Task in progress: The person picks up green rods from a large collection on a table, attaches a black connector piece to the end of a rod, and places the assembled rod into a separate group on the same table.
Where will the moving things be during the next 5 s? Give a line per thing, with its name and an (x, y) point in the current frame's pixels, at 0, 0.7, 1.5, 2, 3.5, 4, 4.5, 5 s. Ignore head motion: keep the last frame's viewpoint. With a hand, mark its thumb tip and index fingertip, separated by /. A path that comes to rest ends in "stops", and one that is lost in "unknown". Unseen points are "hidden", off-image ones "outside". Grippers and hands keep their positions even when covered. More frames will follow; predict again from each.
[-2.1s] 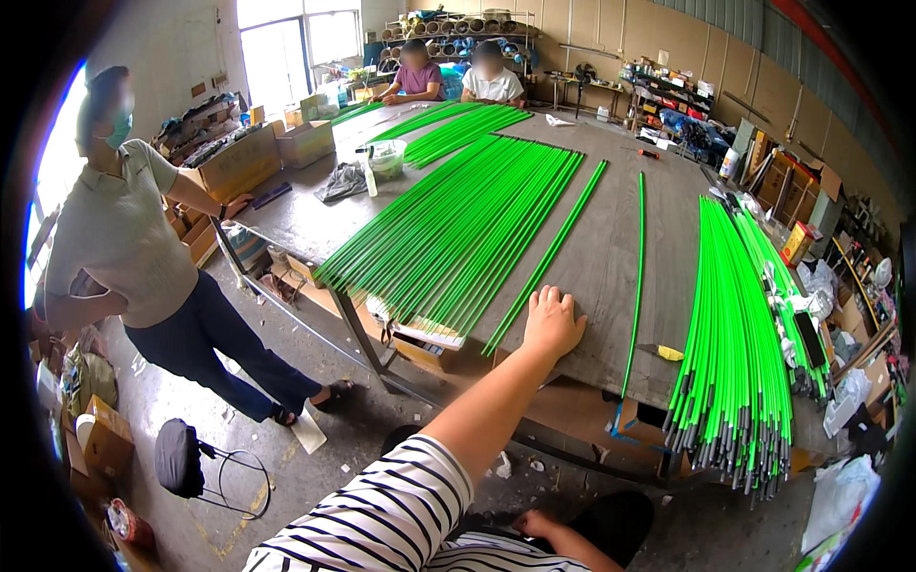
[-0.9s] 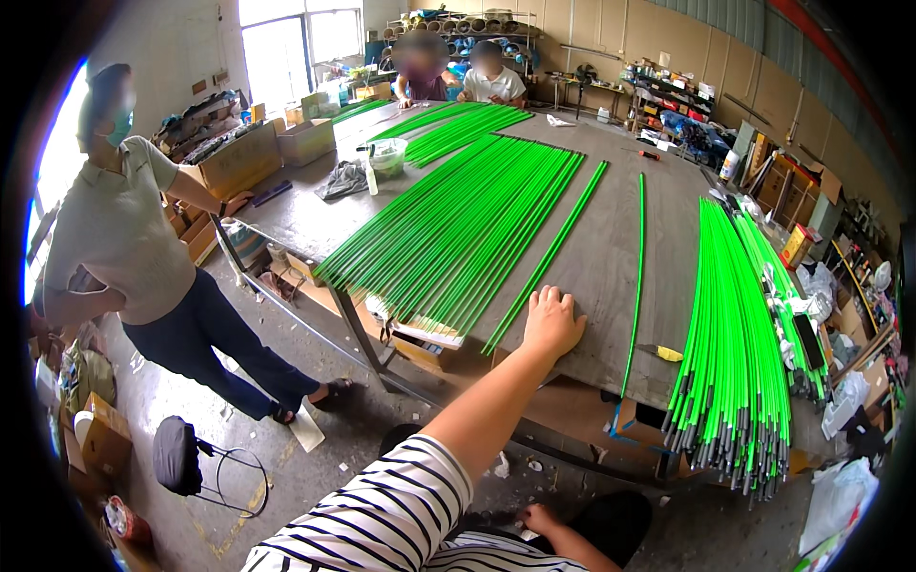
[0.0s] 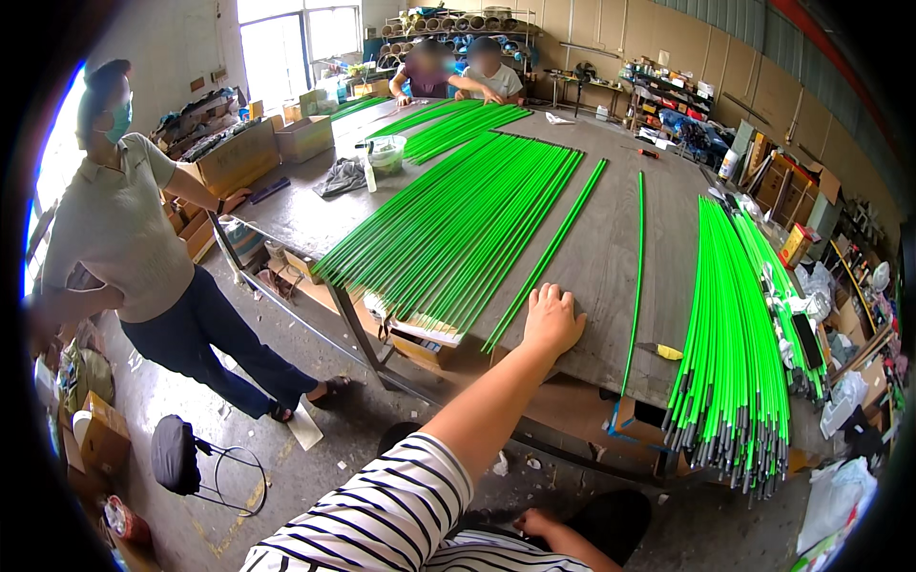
left hand: (581, 316)/(567, 299) (580, 315)/(567, 300) (580, 316)/(566, 300) (583, 317)/(568, 301) (582, 314)/(567, 301) (583, 294)/(561, 321) (578, 291)/(563, 314) (577, 291)/(562, 313)

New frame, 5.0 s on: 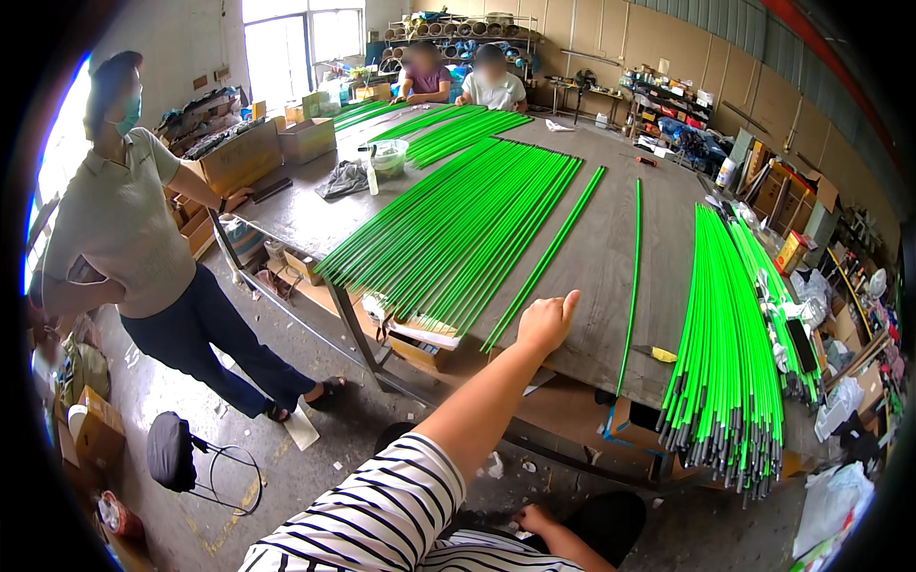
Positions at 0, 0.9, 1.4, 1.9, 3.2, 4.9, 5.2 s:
yellow-handled knife: (660, 353) (660, 353) (679, 324) hidden hidden (824, 415) (690, 454)
green rod with black end: hidden hidden hidden hidden (685, 301) (589, 308) (598, 308)
left hand: (577, 294)/(562, 315) (548, 287)/(547, 302) (547, 289)/(539, 305) (560, 299)/(549, 306) (555, 439)/(561, 431) (552, 423)/(563, 426) (562, 419)/(577, 425)
right hand: (514, 518)/(519, 519) (585, 433)/(591, 430) (688, 339)/(683, 334) (791, 418)/(795, 414) (654, 360)/(657, 368) (825, 414)/(819, 419) (704, 438)/(687, 437)

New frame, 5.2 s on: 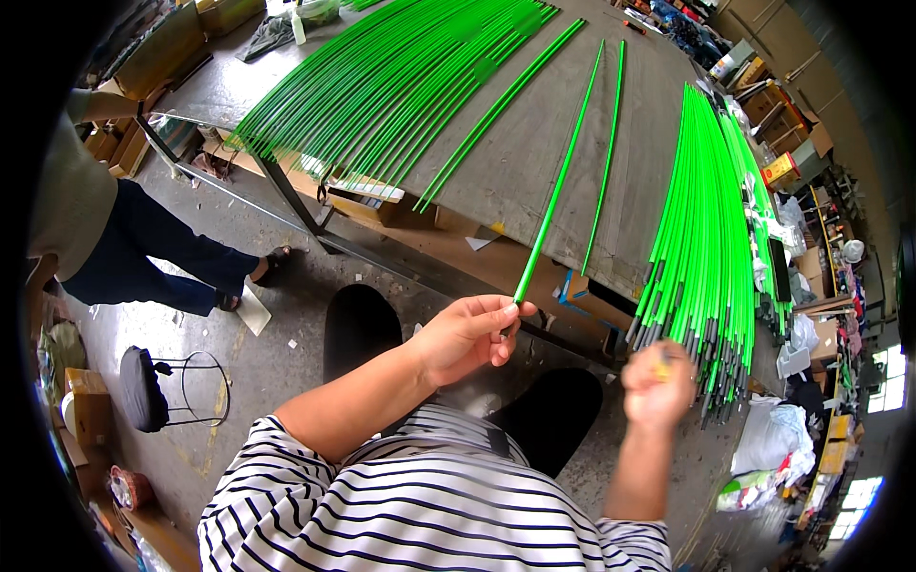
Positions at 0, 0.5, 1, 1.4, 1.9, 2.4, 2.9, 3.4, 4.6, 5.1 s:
yellow-handled knife: (661, 369) (543, 339) (545, 349) (544, 362) (545, 366) (542, 362) (537, 351) (532, 349) (648, 237) (648, 237)
green rod with black end: (567, 169) (563, 172) (565, 173) (568, 174) (570, 174) (570, 173) (574, 165) (576, 169) (772, 337) (747, 364)
left hand: (515, 305)/(533, 311) (513, 318)/(531, 324) (520, 315)/(536, 321) (518, 312)/(535, 323) (520, 316)/(532, 331) (516, 309)/(529, 331) (519, 310)/(530, 331) (512, 309)/(520, 333) (509, 343)/(518, 324) (522, 356)/(529, 337)
right hand: (677, 351)/(660, 346) (557, 339)/(541, 344) (554, 339)/(550, 333) (528, 355)/(537, 351) (528, 355)/(537, 352) (523, 356)/(531, 352) (529, 351)/(537, 349) (523, 349)/(532, 347) (585, 330)/(580, 325) (601, 347)/(594, 337)

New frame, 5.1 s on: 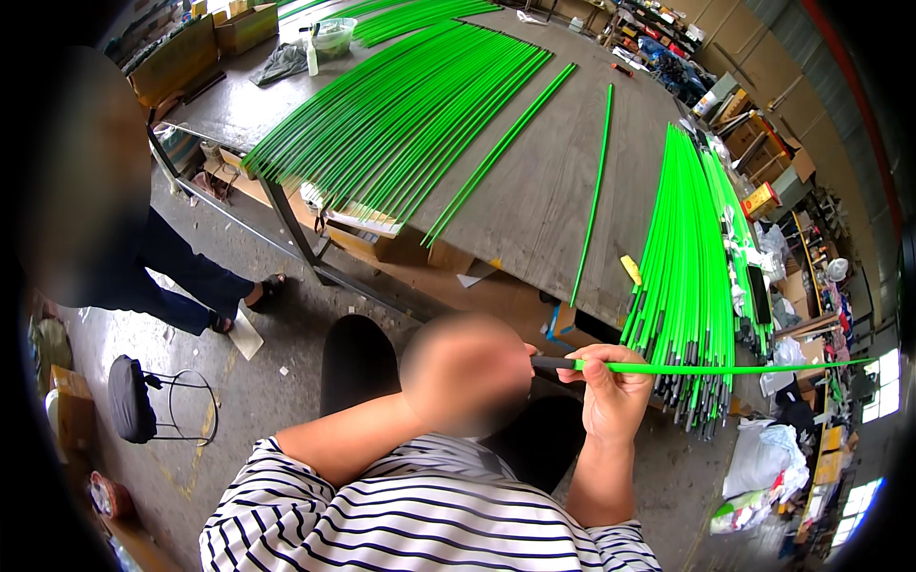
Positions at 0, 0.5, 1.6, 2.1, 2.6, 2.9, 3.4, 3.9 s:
green rod with black end: (723, 370) (718, 374) (734, 382) (730, 377) (731, 380) (731, 383) (646, 353) (640, 380)
left hand: (521, 373)/(527, 356) (523, 375)/(527, 361) (508, 359)/(513, 357) (505, 357)/(510, 356) unknown

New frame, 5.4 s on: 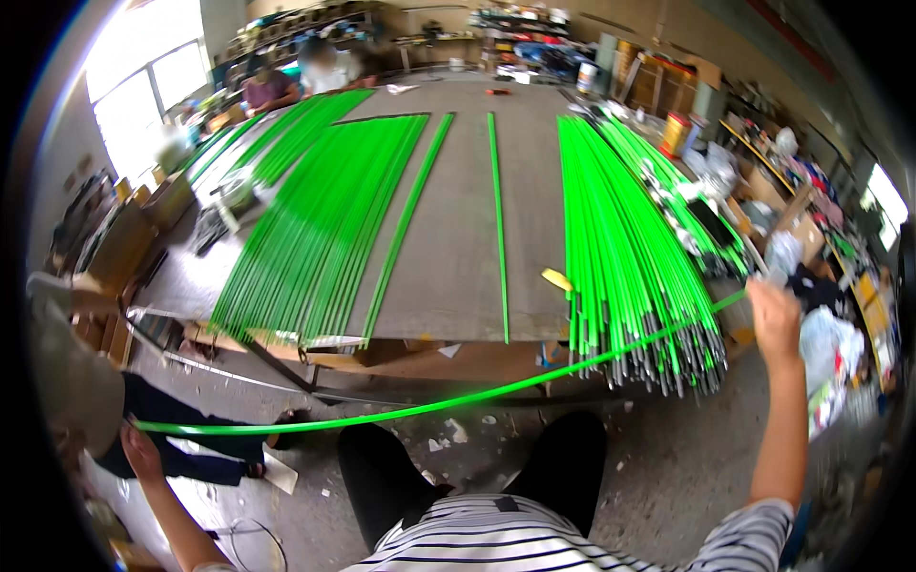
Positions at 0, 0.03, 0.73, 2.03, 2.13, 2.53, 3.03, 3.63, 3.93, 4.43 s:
yellow-handled knife: (557, 279) (557, 279) (557, 279) (557, 279) (557, 279) (557, 279) (544, 277) (538, 272) (536, 269) (532, 265)
green rod with black end: (465, 399) (450, 405) (432, 231) (488, 231) (488, 232) (486, 229) stops
left hand: (134, 433)/(133, 421) (127, 425)/(125, 412) (451, 261)/(449, 261) (490, 248)/(486, 248) (490, 247)/(486, 247) (483, 239)/(473, 232) (486, 288)/(483, 281) (445, 395)/(445, 387) (444, 402)/(444, 395) (463, 402)/(470, 397)
right hand: (755, 291)/(752, 283) (741, 303)/(739, 299) (470, 411)/(457, 418) (546, 469)/(543, 476) (545, 472)/(542, 478) (546, 466)/(542, 468) (544, 309)/(545, 309) (562, 275)/(562, 279) (565, 272)/(564, 277) (528, 284)/(538, 292)

